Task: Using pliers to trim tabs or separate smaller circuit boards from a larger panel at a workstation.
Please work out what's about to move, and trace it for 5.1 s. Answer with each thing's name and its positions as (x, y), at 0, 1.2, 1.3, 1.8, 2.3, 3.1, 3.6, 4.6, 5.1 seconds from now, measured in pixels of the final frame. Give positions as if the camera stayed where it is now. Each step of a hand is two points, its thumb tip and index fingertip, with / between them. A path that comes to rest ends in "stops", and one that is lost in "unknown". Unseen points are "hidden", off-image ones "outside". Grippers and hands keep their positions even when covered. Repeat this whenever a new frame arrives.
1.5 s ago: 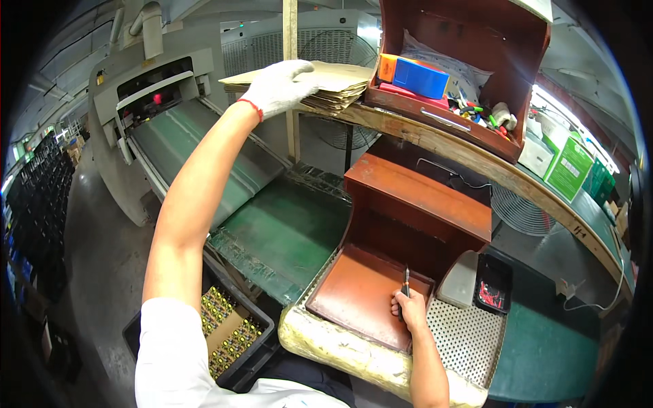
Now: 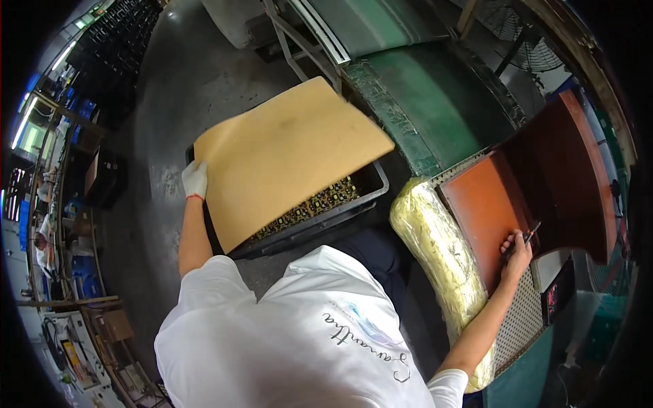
black and orange cutting pliers: (524, 241) (524, 238) (526, 241) (530, 248) (522, 234) (508, 226) (511, 228) (532, 240) (535, 238)
brown cardboard sheet: (286, 158) (292, 168) (296, 166) (297, 168) (302, 171) stops
left hand: (203, 157)/(203, 156) (323, 187)/(327, 161) (338, 189)/(344, 166) (347, 192)/(350, 170) (386, 145)/(387, 132) (497, 206)/(499, 205) (502, 210)/(501, 213) (496, 209)/(496, 211) (501, 209)/(503, 210)
right hand: (520, 231)/(516, 230) (517, 234)/(513, 233) (519, 235)/(515, 234) (523, 236)/(518, 236) (516, 232)/(512, 227) (499, 232)/(491, 221) (503, 233)/(492, 223) (527, 238)/(517, 232) (527, 237)/(518, 230)

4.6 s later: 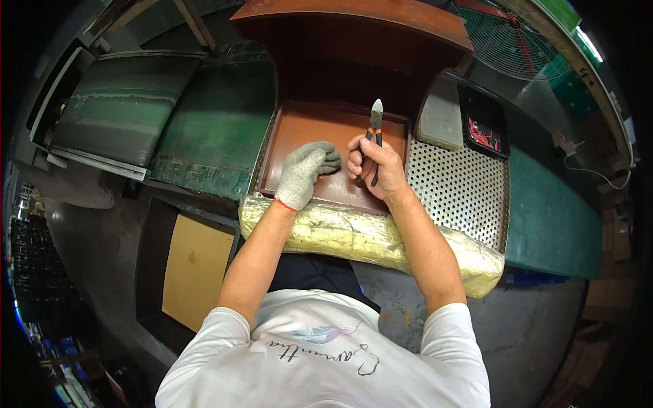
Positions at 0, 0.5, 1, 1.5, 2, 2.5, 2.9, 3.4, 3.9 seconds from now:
black and orange cutting pliers: (374, 134) (372, 129) (346, 165) (343, 160) (338, 164) (339, 167) (345, 157) (333, 156) (335, 154)
left hand: (320, 150)/(329, 147) (323, 145)/(332, 141) (321, 135)/(327, 129) (326, 135)/(328, 134) (312, 138)/(317, 143) (319, 151)/(324, 146) (326, 145)/(332, 139) (321, 147)/(328, 143) (323, 147)/(330, 149)
right hand: (365, 138)/(353, 145) (361, 139)/(349, 144) (336, 165)/(329, 172) (335, 167)/(326, 172) (333, 174)/(325, 176) (334, 174)/(326, 177) (337, 162)/(329, 168) (332, 165)/(323, 172) (334, 162)/(324, 174)

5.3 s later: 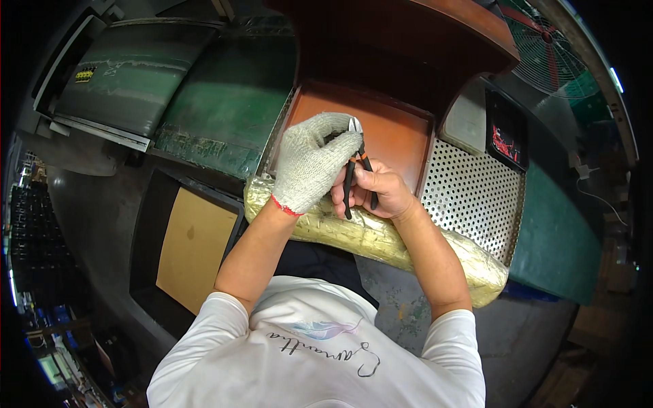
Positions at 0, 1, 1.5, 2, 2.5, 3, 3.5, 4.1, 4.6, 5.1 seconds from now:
black and orange cutting pliers: (358, 157) (372, 139) (358, 138) (371, 140) (365, 140) (360, 139) (368, 138) (373, 133) (366, 141) (367, 141)
right hand: (360, 169)/(335, 182) (365, 146)/(343, 154) (360, 146)/(338, 154) (364, 147)/(343, 154) unknown

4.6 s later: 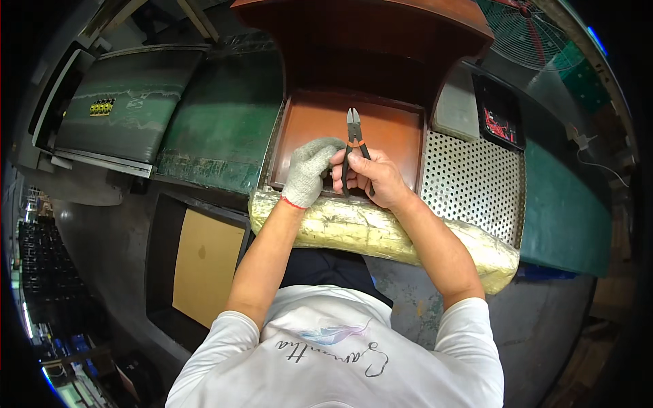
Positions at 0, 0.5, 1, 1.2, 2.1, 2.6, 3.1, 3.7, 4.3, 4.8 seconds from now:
black and orange cutting pliers: (356, 144) (358, 144) (360, 143) (359, 144) (361, 143) (363, 144) (354, 154) (350, 160) stops
left hand: (336, 148)/(342, 149) (336, 149)/(343, 151) (335, 149)/(345, 149) (334, 150)/(343, 150) (336, 149)/(344, 151) (335, 148)/(345, 151) (326, 140)/(331, 124) (343, 142)/(345, 133) (340, 147)/(344, 137) (345, 148)/(350, 142)
right hand: (352, 154)/(334, 161) (353, 153)/(337, 163) (357, 151)/(341, 162) (356, 151)/(341, 163) (359, 150)/(343, 161) (361, 152)/(345, 164) (351, 167)/(338, 178) (348, 171)/(334, 185) stops

